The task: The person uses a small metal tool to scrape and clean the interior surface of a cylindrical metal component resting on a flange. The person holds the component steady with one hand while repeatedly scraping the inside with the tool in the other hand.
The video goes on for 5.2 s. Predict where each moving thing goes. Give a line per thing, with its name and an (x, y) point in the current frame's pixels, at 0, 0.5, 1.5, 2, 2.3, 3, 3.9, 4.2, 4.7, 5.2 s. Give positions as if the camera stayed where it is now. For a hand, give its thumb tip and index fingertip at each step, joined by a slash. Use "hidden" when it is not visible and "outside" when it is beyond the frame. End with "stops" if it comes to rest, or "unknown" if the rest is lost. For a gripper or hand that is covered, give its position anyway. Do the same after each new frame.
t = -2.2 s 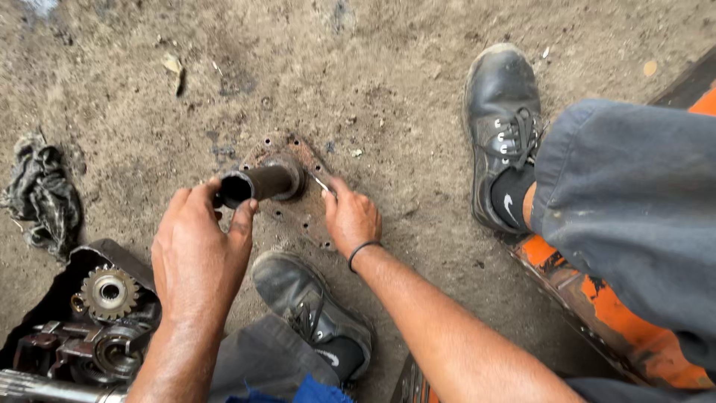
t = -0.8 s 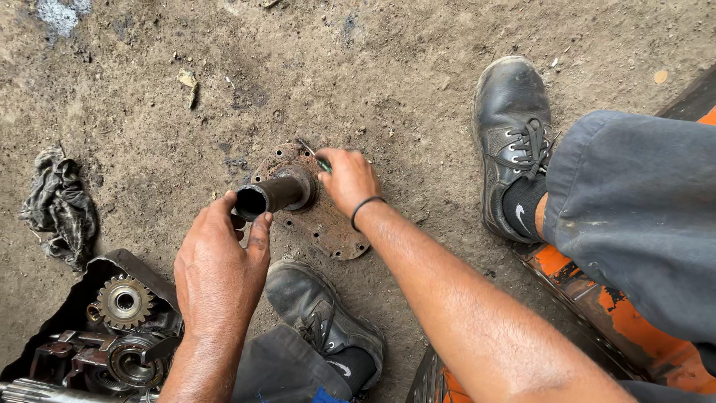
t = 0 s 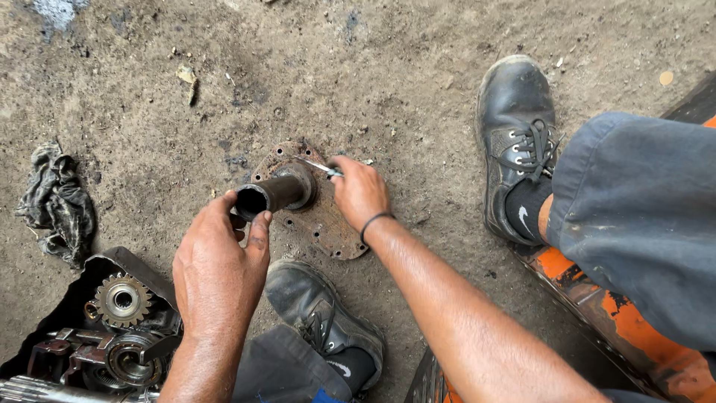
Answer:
small green-handled screwdriver: (328, 169) (326, 169) (330, 171) (312, 155) (304, 143) (307, 145) (313, 153) (304, 152) (316, 154) (340, 146)
left hand: (264, 220)/(230, 198) (268, 219)/(231, 195) (283, 230)/(230, 188) (292, 244)/(226, 181) (298, 252)/(224, 180) stops
right hand: (338, 178)/(333, 167) (335, 176)/(333, 163) (336, 174)/(338, 160) (326, 171)/(318, 157) (319, 161)/(313, 146) (322, 165)/(318, 150) (324, 170)/(317, 157) (318, 166)/(311, 155) (325, 160)/(317, 148) (345, 152)/(337, 145)

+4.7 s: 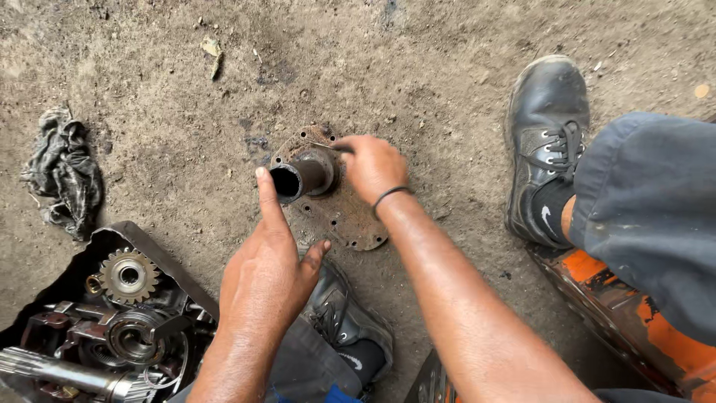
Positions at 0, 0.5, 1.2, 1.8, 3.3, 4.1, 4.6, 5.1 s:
small green-handled screwdriver: (333, 148) (357, 142) (357, 134) (364, 131) (364, 144) (337, 156) (357, 141) (346, 139)
right hand: (342, 155)/(334, 142) (363, 149)/(355, 141) (369, 143)/(358, 134) (366, 129)/(377, 116) (377, 134)/(380, 127) (348, 149)/(345, 139) (365, 139)/(362, 128) (351, 141)/(345, 136)

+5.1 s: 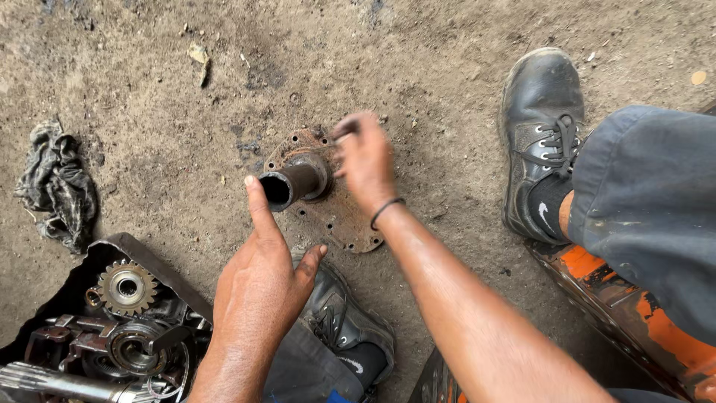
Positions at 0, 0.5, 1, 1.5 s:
small green-handled screwdriver: (338, 139) (323, 142) (321, 153) (331, 151)
right hand: (343, 141)/(337, 137) (335, 138)/(329, 132) (332, 150)/(328, 145) (341, 153)/(336, 146)

